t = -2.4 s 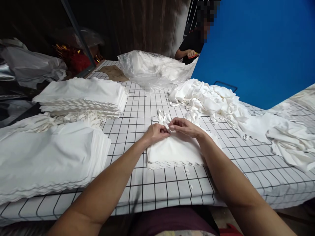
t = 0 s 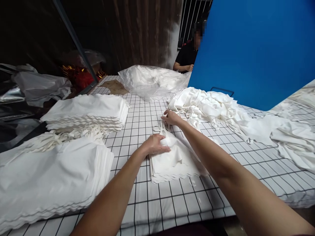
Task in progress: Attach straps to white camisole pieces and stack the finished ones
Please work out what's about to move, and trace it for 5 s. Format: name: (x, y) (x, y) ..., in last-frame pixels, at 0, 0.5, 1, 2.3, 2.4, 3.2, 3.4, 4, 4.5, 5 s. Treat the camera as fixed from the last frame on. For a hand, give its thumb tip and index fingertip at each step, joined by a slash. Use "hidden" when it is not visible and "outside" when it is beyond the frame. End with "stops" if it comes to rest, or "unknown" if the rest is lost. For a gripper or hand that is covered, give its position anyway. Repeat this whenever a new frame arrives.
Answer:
white camisole with scalloped hem: (176, 161) (180, 158) (179, 159) (178, 161) (179, 158) (190, 156) (191, 159) (189, 157) stops
right hand: (162, 116)/(164, 115) (177, 127)/(174, 124) (170, 129)/(163, 130) (173, 117)/(169, 115) (179, 119)/(176, 117) (231, 165)/(225, 161) (231, 167)/(226, 161) (223, 166)/(221, 155) (203, 153)/(203, 143) (213, 116)/(215, 109)

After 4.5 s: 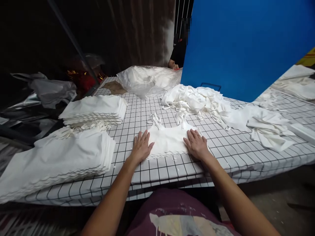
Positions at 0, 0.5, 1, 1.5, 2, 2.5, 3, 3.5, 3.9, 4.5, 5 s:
white camisole with scalloped hem: hidden (197, 103) (206, 96) (218, 141) (179, 133) (175, 136) (180, 138) (178, 141) (177, 143) (171, 145) (181, 144)
left hand: (154, 142)/(152, 133) (154, 125)/(154, 120) (190, 115)/(187, 109) (197, 114)/(200, 119) (161, 113)/(159, 117) (170, 148)/(167, 147) (154, 149)/(155, 149) (147, 157)/(148, 155) (147, 160)/(150, 153) (136, 154)/(136, 151) (164, 125)/(167, 125)
right hand: (185, 139)/(186, 132) (195, 109)/(197, 104) (220, 86)/(221, 97) (200, 108)/(201, 116) (200, 123)/(197, 124) (196, 141)/(195, 138) (215, 145)/(215, 146) (216, 154)/(214, 151) (208, 158)/(211, 152) (198, 163)/(199, 156) (174, 133)/(170, 121)

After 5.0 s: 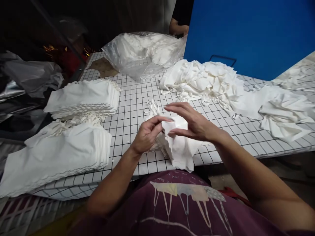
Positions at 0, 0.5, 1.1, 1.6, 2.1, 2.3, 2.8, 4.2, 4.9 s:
white camisole with scalloped hem: (180, 146) (191, 102) (166, 78) (172, 95) (172, 130) (171, 131) (173, 131) (172, 129) (173, 124)
left hand: (161, 122)/(164, 121) (178, 129)/(179, 127) unknown
right hand: (173, 133)/(168, 117) (194, 48)/(199, 59) (211, 50)/(213, 54) (206, 95)/(208, 96) (212, 141)/(206, 139) (203, 139)/(199, 130) (205, 138)/(201, 127) (201, 106)/(202, 115) (231, 153)/(226, 162)

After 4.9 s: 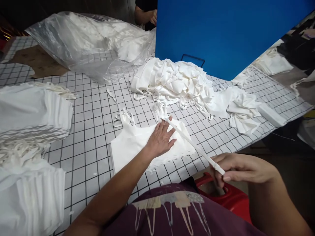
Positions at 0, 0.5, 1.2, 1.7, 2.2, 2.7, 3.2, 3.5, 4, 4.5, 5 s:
left hand: (175, 139)/(177, 128) (174, 138)/(176, 129) (166, 132)/(165, 132) (167, 132)/(164, 134) (167, 132)/(164, 135) (165, 131)/(163, 136) (165, 132)/(166, 136) (168, 135)/(166, 134) (165, 135)/(165, 137) stops
right hand: (219, 176)/(217, 189) (207, 84)/(199, 84) (168, 125)/(168, 126) (168, 128)/(168, 129) (167, 128)/(166, 129) (166, 126)/(165, 125) (166, 130)/(165, 130) (170, 129)/(169, 129) (166, 132)/(166, 133) stops

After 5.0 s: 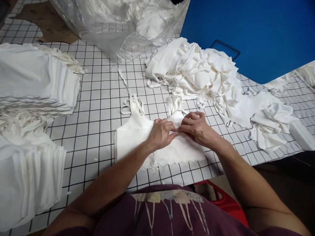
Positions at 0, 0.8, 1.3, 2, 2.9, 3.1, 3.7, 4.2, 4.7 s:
white camisole with scalloped hem: (160, 144) (160, 144) (161, 144) (163, 145) (154, 148) (144, 153) (156, 149) (152, 154) (155, 149)
left hand: (179, 133)/(176, 135) (179, 132)/(178, 133) (178, 133)/(176, 132) (184, 137)/(183, 119) (152, 131)/(152, 118) (153, 131)/(152, 118) (150, 133)/(153, 119) (152, 133)/(152, 118) (152, 132)/(151, 114)
right hand: (180, 129)/(179, 133) (179, 130)/(183, 131) (183, 83)/(185, 86) (191, 119)/(191, 108) (113, 84)/(121, 89) (103, 61)/(105, 64) (140, 136)/(151, 135) (141, 149)/(146, 148) (168, 174)/(165, 175)

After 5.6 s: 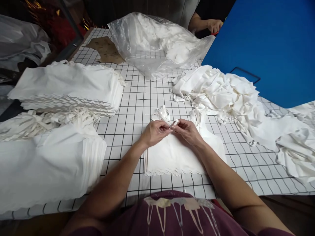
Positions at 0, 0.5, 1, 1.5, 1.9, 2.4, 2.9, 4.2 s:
left hand: (171, 130)/(170, 130) (169, 130)/(168, 134) (173, 139)/(168, 137) (174, 139)/(171, 137) (174, 139)/(170, 140) stops
right hand: (172, 126)/(174, 129) (172, 131)/(170, 130) (174, 133)/(174, 133) (175, 134)/(175, 134) (174, 137)/(174, 137) (177, 137)/(178, 137) stops

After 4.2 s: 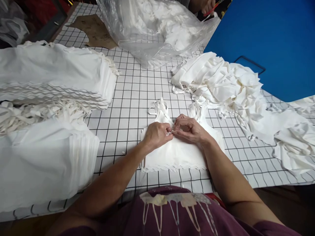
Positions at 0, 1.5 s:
right hand: (175, 133)/(177, 133) (174, 123)/(176, 124)

